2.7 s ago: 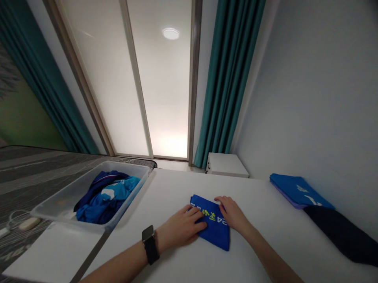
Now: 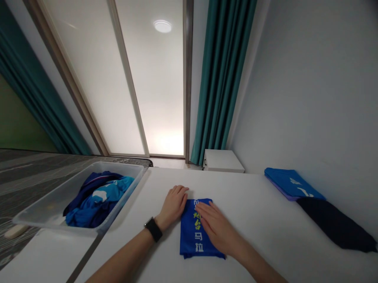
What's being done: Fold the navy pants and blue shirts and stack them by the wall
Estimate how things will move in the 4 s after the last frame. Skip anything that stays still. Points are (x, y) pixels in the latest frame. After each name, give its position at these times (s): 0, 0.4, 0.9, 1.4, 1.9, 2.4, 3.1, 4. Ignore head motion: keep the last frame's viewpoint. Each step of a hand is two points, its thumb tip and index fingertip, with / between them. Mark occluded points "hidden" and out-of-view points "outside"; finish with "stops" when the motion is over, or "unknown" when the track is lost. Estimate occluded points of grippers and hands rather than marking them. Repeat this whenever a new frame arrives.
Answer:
royal blue shirt with white and yellow lettering: (201, 226) (200, 227) (200, 227) (200, 227) (201, 226) (201, 227) (202, 224) (222, 219)
left hand: (187, 194)/(190, 192) (194, 237)/(198, 209) (178, 209)/(183, 196) (193, 245)/(193, 205) (190, 228)/(187, 222) (190, 233)/(187, 224) (187, 207)/(187, 197) (214, 198)/(206, 195)
right hand: (200, 219)/(192, 209) (204, 218)/(201, 203) (219, 208)/(215, 196) (208, 226)/(201, 210) (215, 203)/(216, 207) (209, 201)/(210, 199) (205, 200)/(206, 201) (228, 194)/(226, 193)

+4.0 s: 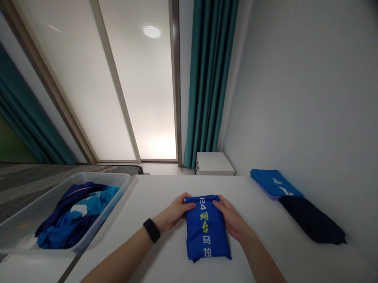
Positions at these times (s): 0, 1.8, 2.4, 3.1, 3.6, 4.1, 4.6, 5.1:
royal blue shirt with white and yellow lettering: (206, 226) (279, 180) (273, 182) (274, 176) (273, 179) (276, 180) (277, 180) (279, 177)
left hand: (198, 205)/(191, 202) (267, 169)/(260, 167) (260, 171)/(254, 170) (261, 165)/(255, 164) (261, 169)/(256, 168) (263, 169)/(258, 169) (260, 170)/(258, 168) (282, 186)/(278, 176)
right hand: (212, 201)/(211, 199) (276, 168)/(274, 169) (277, 178)/(277, 180) (287, 177)/(287, 175) (294, 187)/(290, 185) (293, 192)/(289, 188) (293, 192)/(292, 189) (297, 193)/(292, 188)

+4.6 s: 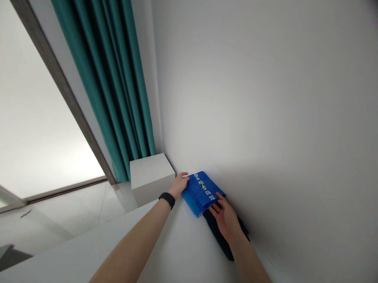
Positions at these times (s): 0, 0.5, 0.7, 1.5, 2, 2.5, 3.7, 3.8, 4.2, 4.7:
left hand: (191, 177)/(190, 174) (210, 193)/(206, 181) (207, 191)/(201, 177) (207, 195)/(196, 178) (200, 189)/(194, 176) (185, 184)/(182, 176) (167, 223)/(173, 222) (157, 232)/(163, 230) outside outside
right hand: (219, 200)/(218, 193) (222, 200)/(217, 192) (215, 185)/(207, 177) (199, 180)/(197, 173) (209, 186)/(205, 177) (207, 188)/(203, 180) (187, 218)/(180, 204) (182, 227)/(174, 211) (139, 275)/(136, 255) outside

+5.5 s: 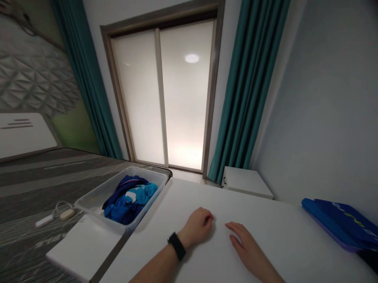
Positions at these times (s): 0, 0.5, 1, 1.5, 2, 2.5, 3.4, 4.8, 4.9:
turquoise shirt with white print: (141, 193) (141, 193) (141, 193) (141, 193) (135, 196) (140, 190) (150, 172) (210, 211) (212, 211)
left hand: (209, 221)/(213, 223) (195, 246)/(199, 244) (143, 228)/(149, 230) (117, 201)/(120, 200) (121, 208)/(123, 198) (118, 204)/(119, 208) (136, 174)/(141, 168) (190, 195)/(192, 194) (187, 193)/(188, 192)
right hand: (231, 235)/(225, 226) (224, 239)/(219, 232) unknown

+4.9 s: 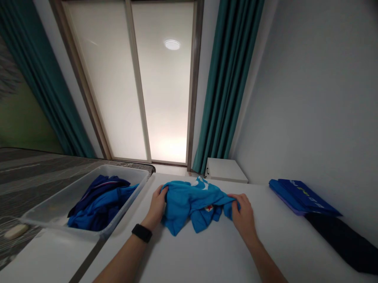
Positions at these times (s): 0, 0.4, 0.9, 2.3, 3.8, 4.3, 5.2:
turquoise shirt with white print: (195, 202) (195, 204) (200, 206) (210, 207) (199, 200) (200, 203) (208, 201)
left hand: (169, 187)/(170, 187) (164, 187)/(162, 181) (188, 212)/(191, 198) (187, 215)/(194, 212) (177, 199)/(180, 191) (182, 203)/(185, 206) (175, 202)/(180, 191)
right hand: (235, 201)/(227, 197) (249, 203)/(242, 197) (213, 213)/(207, 201) (204, 215)/(202, 218) (227, 201)/(226, 203) (225, 202)/(222, 202) (241, 205)/(235, 199)

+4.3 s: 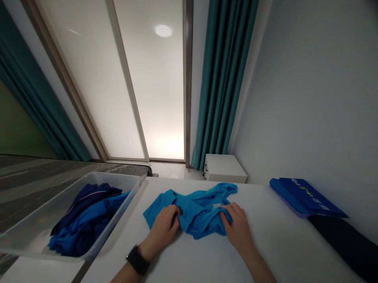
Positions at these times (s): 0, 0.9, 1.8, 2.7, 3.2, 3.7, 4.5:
turquoise shirt with white print: (197, 211) (204, 213) (200, 188) (205, 171) (199, 202) (197, 176) (196, 187)
left hand: (176, 215)/(179, 217) (167, 216)/(173, 203) (176, 197)/(180, 196) (161, 161)/(167, 154) (181, 175)/(188, 169) (168, 177)/(174, 178) (159, 198)/(164, 191)
right hand: (223, 212)/(220, 210) (240, 219)/(235, 212) (219, 201)/(212, 192) (245, 166)/(236, 149) (219, 187)/(214, 181) (229, 186)/(221, 180) (235, 206)/(224, 193)

